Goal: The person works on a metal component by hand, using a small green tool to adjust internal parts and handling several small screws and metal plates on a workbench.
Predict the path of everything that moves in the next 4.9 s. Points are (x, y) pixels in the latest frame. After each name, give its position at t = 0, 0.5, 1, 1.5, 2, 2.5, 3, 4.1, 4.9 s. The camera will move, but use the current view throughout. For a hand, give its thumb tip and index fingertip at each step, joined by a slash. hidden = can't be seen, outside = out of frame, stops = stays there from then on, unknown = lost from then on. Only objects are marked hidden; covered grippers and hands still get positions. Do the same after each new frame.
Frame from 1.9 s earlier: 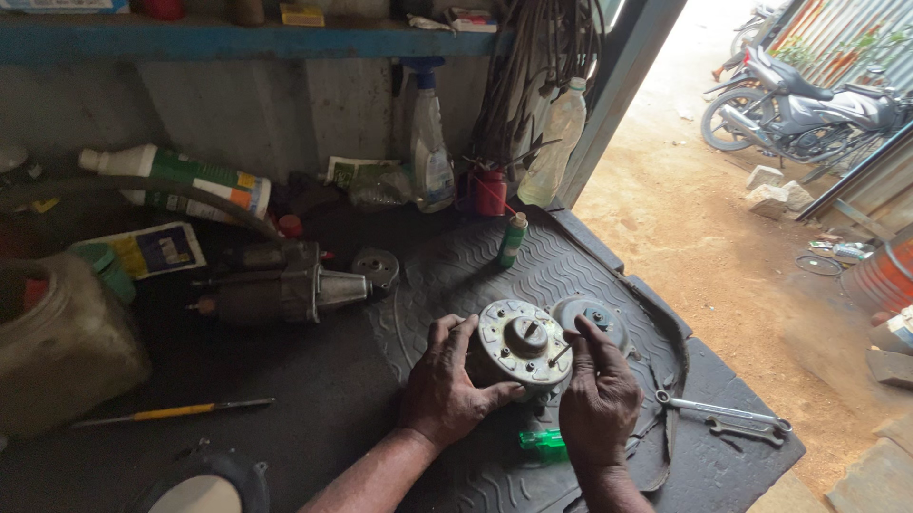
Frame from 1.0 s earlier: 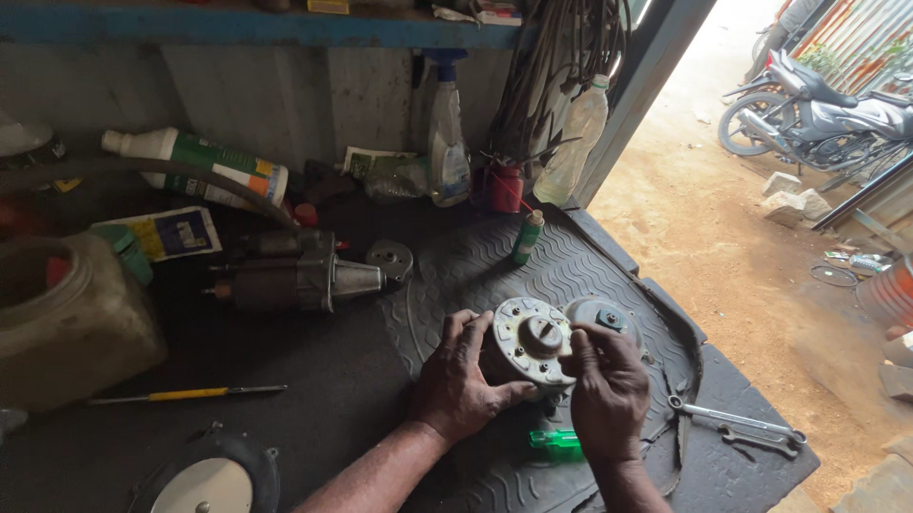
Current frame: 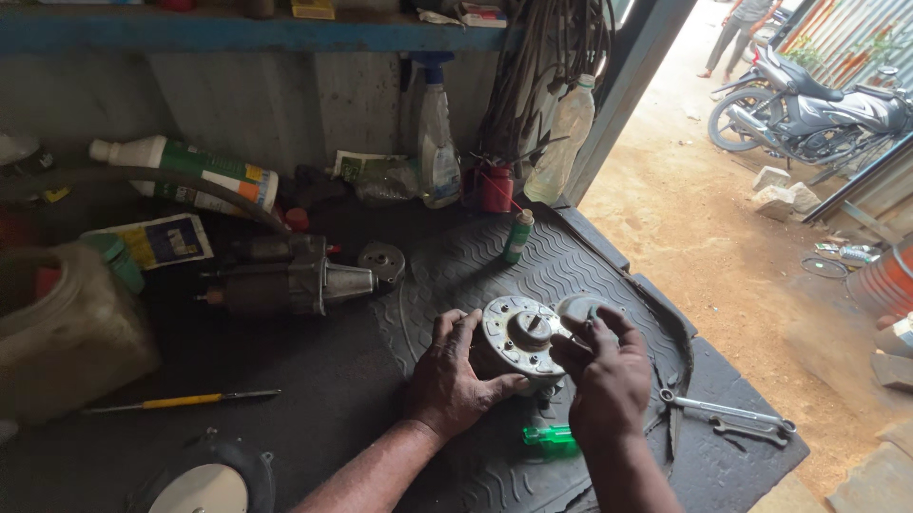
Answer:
round metal housing with central boss: (524, 339) (525, 340) (524, 340) (526, 341) (531, 341) (528, 339) (531, 338) (543, 331) (542, 331)
small black Allen key: (568, 339) (572, 334) (573, 336) (561, 341) (564, 346) (567, 334) (571, 342) (578, 322) (566, 317)
left hand: (527, 384)/(475, 308) (525, 385)/(474, 309) (526, 382)/(475, 308) (527, 381)/(475, 309) (528, 382)/(475, 312) (529, 382)/(474, 310) (530, 381)/(477, 309) (569, 351)/(561, 343) (572, 346)/(560, 340)
right hand: (597, 321)/(593, 307) (566, 330)/(551, 318) (601, 322)/(596, 312) (564, 333)/(556, 327) (576, 291)/(562, 293) (595, 301)/(583, 295) (576, 312)/(567, 310) (576, 327)/(573, 320) (566, 319)/(555, 309)

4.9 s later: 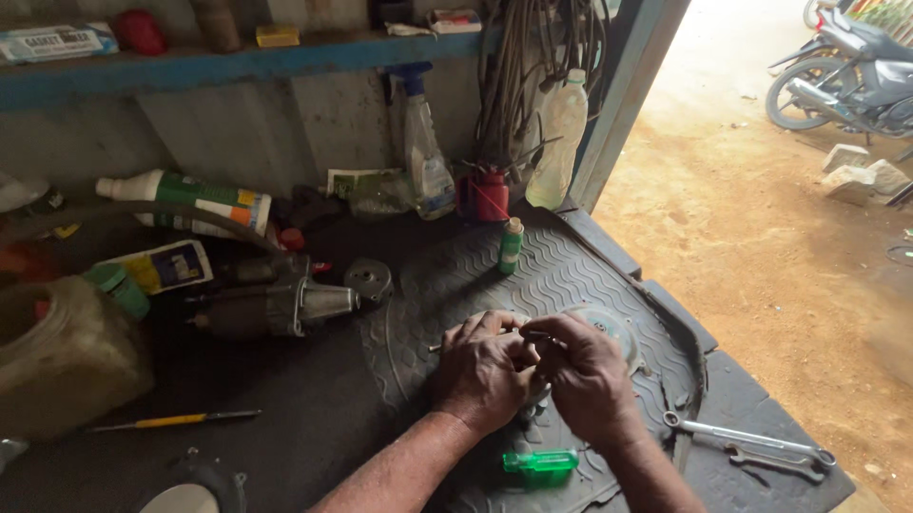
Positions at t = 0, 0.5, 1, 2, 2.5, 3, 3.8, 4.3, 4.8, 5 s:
round metal housing with central boss: (514, 353) (508, 350) (515, 355) (520, 354) (521, 355) (523, 355) (521, 357) (523, 359) (520, 361) (495, 353)
small black Allen key: (536, 339) (544, 345) (541, 349) (595, 396) (618, 417) (618, 417) (616, 415) (619, 414) (628, 411) (636, 406)
left hand: (545, 370)/(534, 362) (547, 370)/(530, 367) (544, 375)/(541, 355) (549, 372)/(529, 366) (549, 378)/(548, 365) (552, 372)/(534, 365) (554, 385)/(532, 362) (556, 375)/(550, 367) (552, 372)/(547, 355) (584, 428)/(582, 422)
right hand: (536, 342)/(526, 330) (547, 333)/(557, 309) (551, 328)/(576, 294) (614, 413)/(626, 382) (605, 416)/(621, 383) (601, 415)/(619, 379) (600, 415)/(620, 379) (601, 415)/(617, 381) (612, 408)/(630, 376) (630, 411)/(639, 378)

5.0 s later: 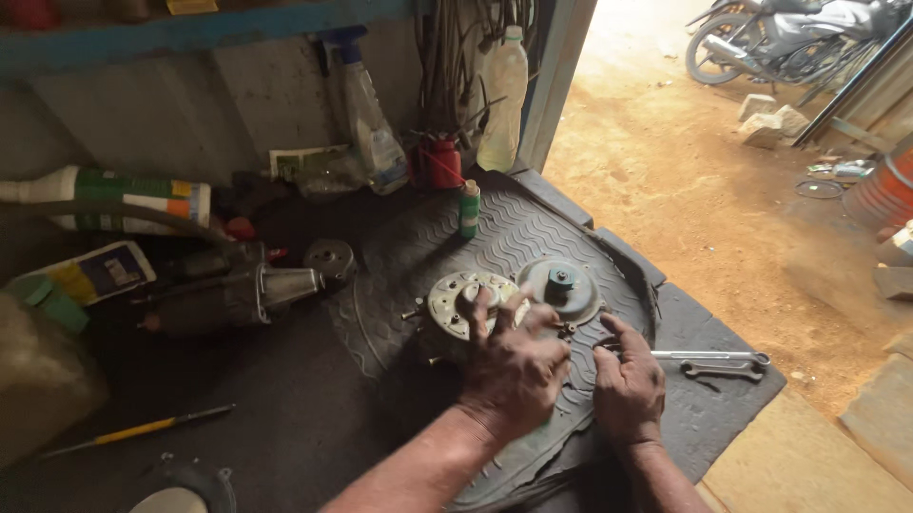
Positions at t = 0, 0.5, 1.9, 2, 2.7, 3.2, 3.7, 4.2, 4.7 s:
small black Allen key: (606, 342) (583, 324) (479, 317) (481, 316) (492, 310) (484, 257) (480, 301) (478, 298) (475, 295)
left hand: (563, 365)/(561, 360) (488, 361)/(435, 289) (489, 372)/(449, 296) (487, 370)/(450, 298) (485, 369)/(451, 298) (486, 369)/(449, 300) (490, 370)/(450, 301) (480, 376)/(452, 301) (483, 369)/(459, 311)
right hand: (602, 346)/(606, 316) (597, 315)/(593, 294) (486, 312)/(483, 304) (486, 309)/(490, 305) (490, 293)/(493, 261) (478, 274)/(478, 239) (479, 297)/(473, 271) (457, 304)/(447, 261) (549, 414)/(516, 385)

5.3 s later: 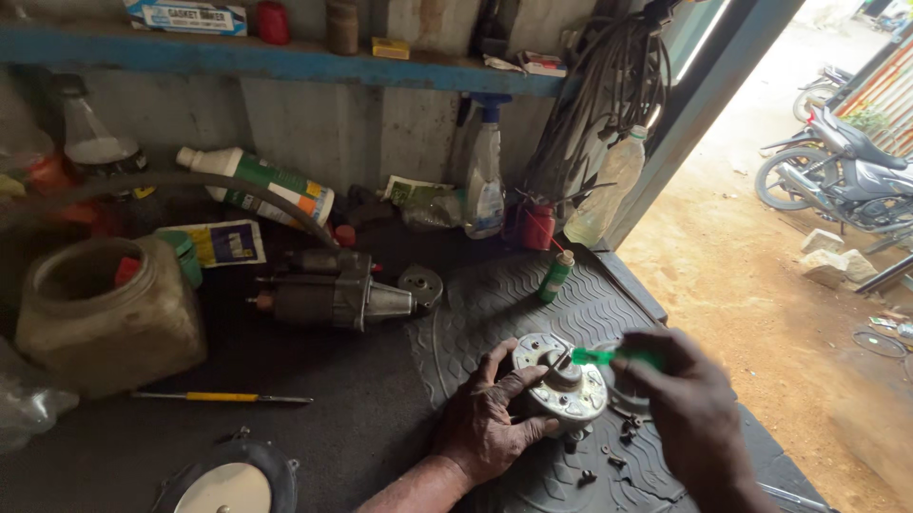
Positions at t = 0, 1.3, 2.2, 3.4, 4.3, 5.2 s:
green-handled screwdriver: (613, 358) (498, 302) hidden (564, 425) (604, 398) (616, 408)
left hand: (557, 430)/(545, 369) (555, 426)/(539, 367) (530, 415)/(513, 346) (545, 446)/(554, 376) (551, 413)/(542, 361) (567, 409)/(571, 385)
right hand: (631, 362)/(625, 345) (495, 312)/(491, 293) (477, 393)/(501, 380) (530, 447)/(562, 418) (586, 420)/(583, 368) (652, 414)/(623, 392)

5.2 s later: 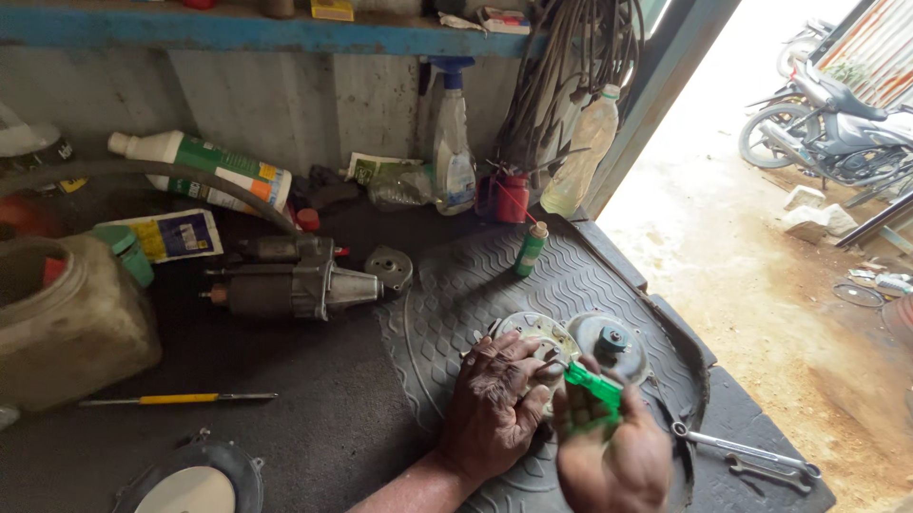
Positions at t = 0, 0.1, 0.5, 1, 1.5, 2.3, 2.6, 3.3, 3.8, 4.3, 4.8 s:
round metal housing with central boss: (538, 358) (538, 357) (543, 366) (536, 355) (537, 363) (527, 364) (523, 369) (523, 361) (535, 360) stops
green-handled screwdriver: (595, 385) (596, 378) (550, 317) (528, 346) (579, 337) (594, 367) (601, 386) (613, 421) (622, 445) (636, 280) (635, 449)
left hand: (543, 389)/(547, 364) (543, 394)/(540, 361) (542, 396)/(543, 360) (526, 371)/(520, 351) (533, 370)/(531, 362) (527, 358)/(522, 354) (521, 352)/(521, 343) (525, 359)/(522, 349) (531, 366)/(525, 363) stops
right hand: (633, 387)/(603, 366) (627, 363)/(609, 352) (522, 315)/(519, 307) (491, 418)/(470, 380) (607, 333)/(594, 325) (550, 343)/(550, 321) (525, 337)/(503, 309) (533, 347)/(518, 337) (551, 336)/(556, 373) (557, 344)/(559, 345) (553, 332)/(575, 389)

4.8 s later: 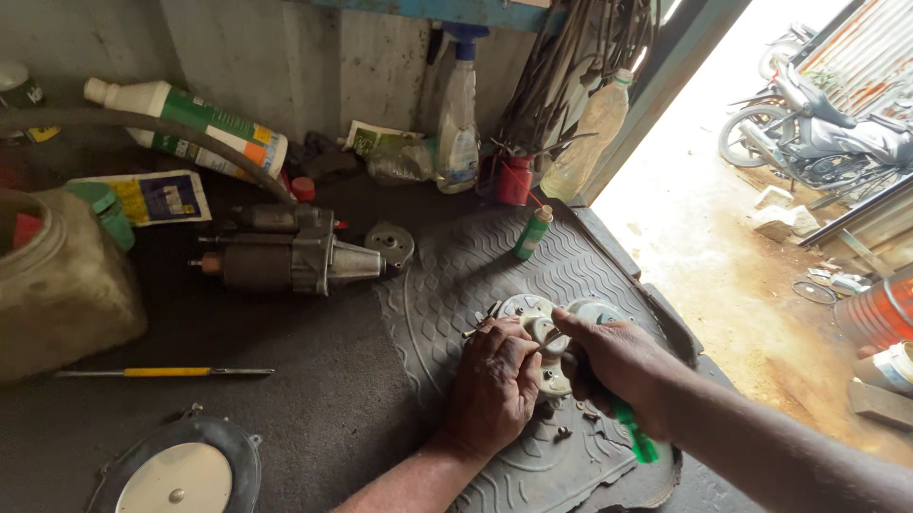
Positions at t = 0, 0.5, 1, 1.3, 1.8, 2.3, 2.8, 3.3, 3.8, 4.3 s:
green-handled screwdriver: (636, 435) (662, 275) hidden hidden hidden hidden (529, 408) hidden hidden hidden
left hand: (538, 357)/(534, 350) (538, 358)/(535, 350) (531, 351)/(527, 344) (533, 344)/(526, 338) (527, 344)/(523, 334) (522, 344)/(521, 324) (526, 345)/(524, 334) (523, 342)/(519, 334) (527, 353)/(517, 322) (525, 356)/(520, 326)
right hand: (558, 318)/(579, 375) (556, 358)/(570, 337) (577, 343)/(559, 351) (561, 310)/(554, 286) (526, 322)/(525, 313) (517, 309)/(528, 297) (551, 318)/(548, 303) (538, 320)/(548, 297) (534, 310)/(551, 282) (523, 308)/(531, 297)

